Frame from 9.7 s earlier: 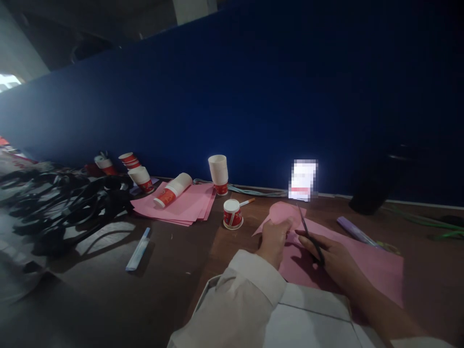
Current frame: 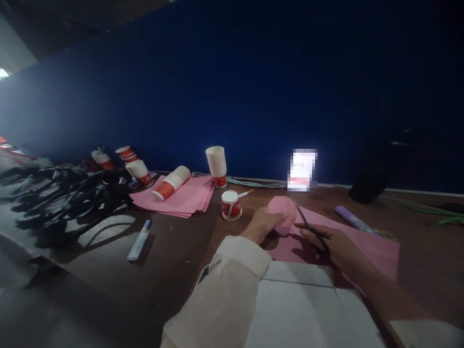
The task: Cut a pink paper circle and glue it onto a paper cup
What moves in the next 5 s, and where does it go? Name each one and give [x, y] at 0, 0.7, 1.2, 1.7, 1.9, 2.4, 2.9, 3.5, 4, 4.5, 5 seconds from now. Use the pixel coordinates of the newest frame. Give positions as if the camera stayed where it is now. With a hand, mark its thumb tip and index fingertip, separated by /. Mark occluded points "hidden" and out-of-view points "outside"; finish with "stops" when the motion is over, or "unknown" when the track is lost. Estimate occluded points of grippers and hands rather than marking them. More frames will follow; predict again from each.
left hand: [291, 213]/[287, 214] [292, 214]/[286, 216] [291, 214]/[286, 216] [287, 206]/[281, 210] [285, 206]/[280, 210] [287, 210]/[280, 210] [287, 206]/[279, 207] [292, 209]/[284, 212] stops

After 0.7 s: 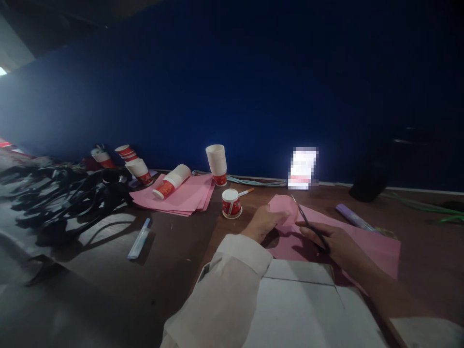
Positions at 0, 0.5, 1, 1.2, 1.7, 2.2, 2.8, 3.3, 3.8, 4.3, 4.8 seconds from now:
left hand: [293, 213]/[287, 214] [292, 212]/[286, 215] [288, 205]/[282, 208] [286, 205]/[281, 208] [287, 208]/[280, 208] [288, 204]/[280, 206] [292, 207]/[285, 211] stops

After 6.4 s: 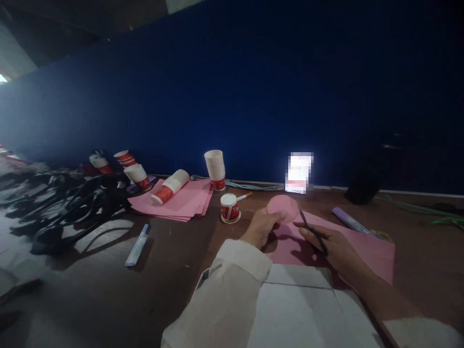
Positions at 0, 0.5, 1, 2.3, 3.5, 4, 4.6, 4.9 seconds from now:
left hand: [290, 210]/[283, 214] [288, 211]/[281, 214] [289, 208]/[281, 213] [282, 202]/[274, 210] [287, 209]/[279, 214] [286, 207]/[278, 215] [281, 203]/[274, 208] [282, 203]/[274, 207]

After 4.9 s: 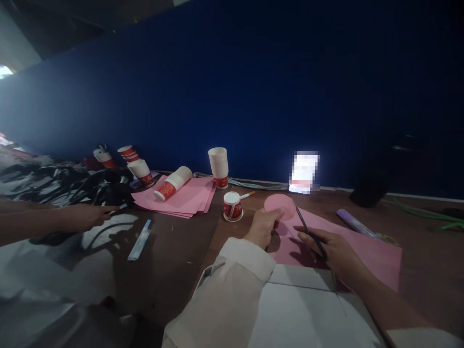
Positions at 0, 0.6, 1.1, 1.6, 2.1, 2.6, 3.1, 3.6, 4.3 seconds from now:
left hand: [287, 203]/[278, 207] [287, 205]/[278, 211] [289, 208]/[279, 213] [290, 209]/[280, 214] [292, 213]/[284, 216] stops

